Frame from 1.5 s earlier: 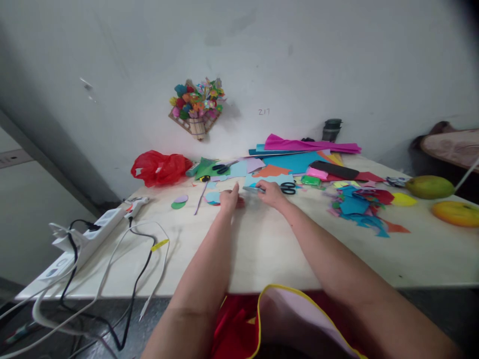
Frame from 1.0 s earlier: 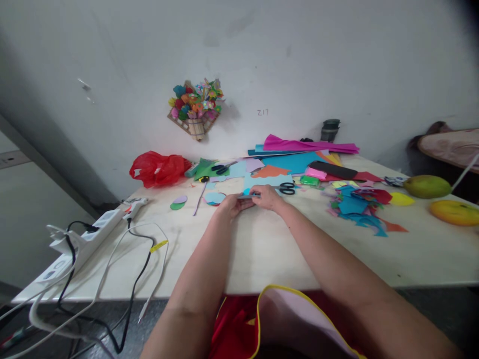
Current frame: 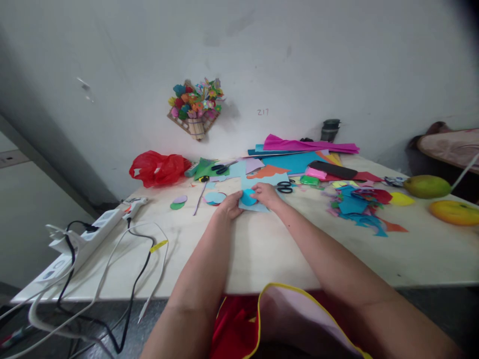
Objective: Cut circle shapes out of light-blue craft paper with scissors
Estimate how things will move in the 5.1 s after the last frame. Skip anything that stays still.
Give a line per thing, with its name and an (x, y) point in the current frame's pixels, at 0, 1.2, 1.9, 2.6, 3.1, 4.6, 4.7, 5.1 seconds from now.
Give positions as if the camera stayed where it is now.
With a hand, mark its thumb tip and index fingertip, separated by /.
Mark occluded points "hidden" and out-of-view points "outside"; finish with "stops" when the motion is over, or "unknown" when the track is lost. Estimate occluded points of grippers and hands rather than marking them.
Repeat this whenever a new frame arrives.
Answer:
light-blue craft paper sheet: (260, 189) (260, 188) (260, 187) (253, 185) (236, 174) (241, 166) (247, 162) (249, 176)
bright blue paper circle: (249, 197) (247, 200) (248, 200) (244, 189) (238, 181) hidden (252, 188) (252, 192)
left hand: (243, 191)/(249, 189) (243, 195)/(245, 191) (246, 202)/(248, 191) (243, 193)/(240, 183) (236, 183)/(230, 171) (235, 177)/(239, 182) (241, 179)/(245, 185) (251, 190)/(245, 195)
right hand: (250, 196)/(248, 191) (248, 197)/(249, 198) (248, 193)/(250, 196) (271, 177)/(267, 188) (263, 177)/(259, 178) unknown

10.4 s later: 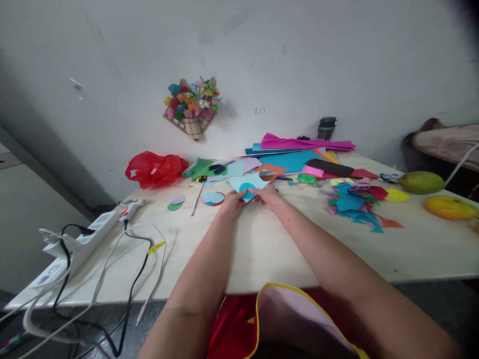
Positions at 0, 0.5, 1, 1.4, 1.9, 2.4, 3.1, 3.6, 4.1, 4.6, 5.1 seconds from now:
light-blue craft paper sheet: (247, 182) (247, 182) (237, 177) (234, 176) (233, 176) stops
bright blue paper circle: (248, 191) (248, 192) (240, 189) (238, 188) (236, 187) (233, 187) (232, 187) (231, 188) (231, 188) (233, 187) (235, 187)
black-handled scissors: hidden hidden (264, 194) (263, 194) (265, 194) (266, 192) (253, 193) (249, 198) stops
left hand: (248, 189)/(247, 188) (249, 190)/(248, 190) (242, 185)/(237, 187) (240, 183)/(235, 187) (238, 183)/(233, 184) (234, 183)/(231, 184) (232, 183)/(228, 185) (231, 182)/(227, 187) (232, 182)/(228, 187) (233, 181)/(229, 188) (236, 180)/(232, 189)
right hand: (247, 189)/(251, 187) (247, 190)/(251, 188) (263, 179)/(263, 186) (267, 196)/(265, 190) (268, 196)/(266, 191) (256, 187)/(258, 186) (247, 184)/(249, 193) (236, 191)/(244, 198) (235, 195)/(243, 200) (236, 190)/(242, 199) (239, 190)/(244, 197)

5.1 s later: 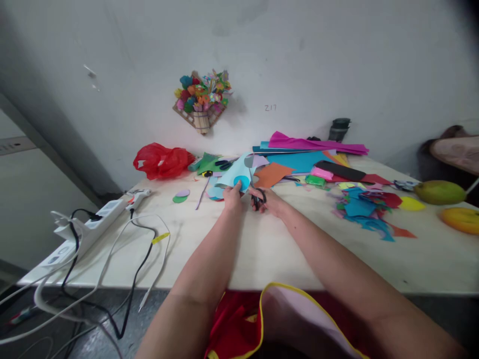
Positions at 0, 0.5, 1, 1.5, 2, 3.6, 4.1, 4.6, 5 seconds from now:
right hand: (245, 187)/(250, 195) (247, 186)/(250, 196) (247, 187)/(251, 197) (246, 188)/(252, 196) (246, 189)/(253, 197) (246, 195)/(257, 198) (246, 197)/(255, 196) (246, 194)/(253, 196) (246, 191)/(254, 196)

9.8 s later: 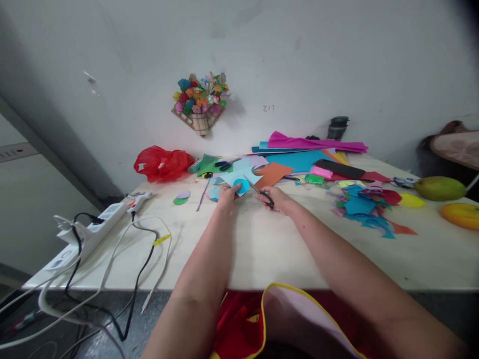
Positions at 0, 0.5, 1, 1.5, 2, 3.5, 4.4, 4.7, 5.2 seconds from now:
light-blue craft paper sheet: (241, 176) (241, 177) (241, 178) (241, 180) (242, 181) (247, 182) (249, 182) (254, 182) (256, 182)
bright blue paper circle: (241, 186) (241, 187) (243, 188) (242, 188) (242, 189) (242, 192) (245, 192) (248, 194) (248, 195)
left hand: (245, 181)/(239, 184) (245, 182)/(238, 186) (246, 183)/(239, 187) (245, 185)/(238, 187) (246, 186)/(240, 189) (248, 188)/(241, 191) (250, 188)/(242, 192) (253, 190)/(246, 193) (254, 193)/(247, 195)
right hand: (252, 197)/(258, 195) (255, 190)/(259, 194) (254, 200)/(260, 195) (255, 200)/(259, 194) (257, 200)/(260, 196) (257, 203)/(263, 200) (261, 199)/(264, 202) stops

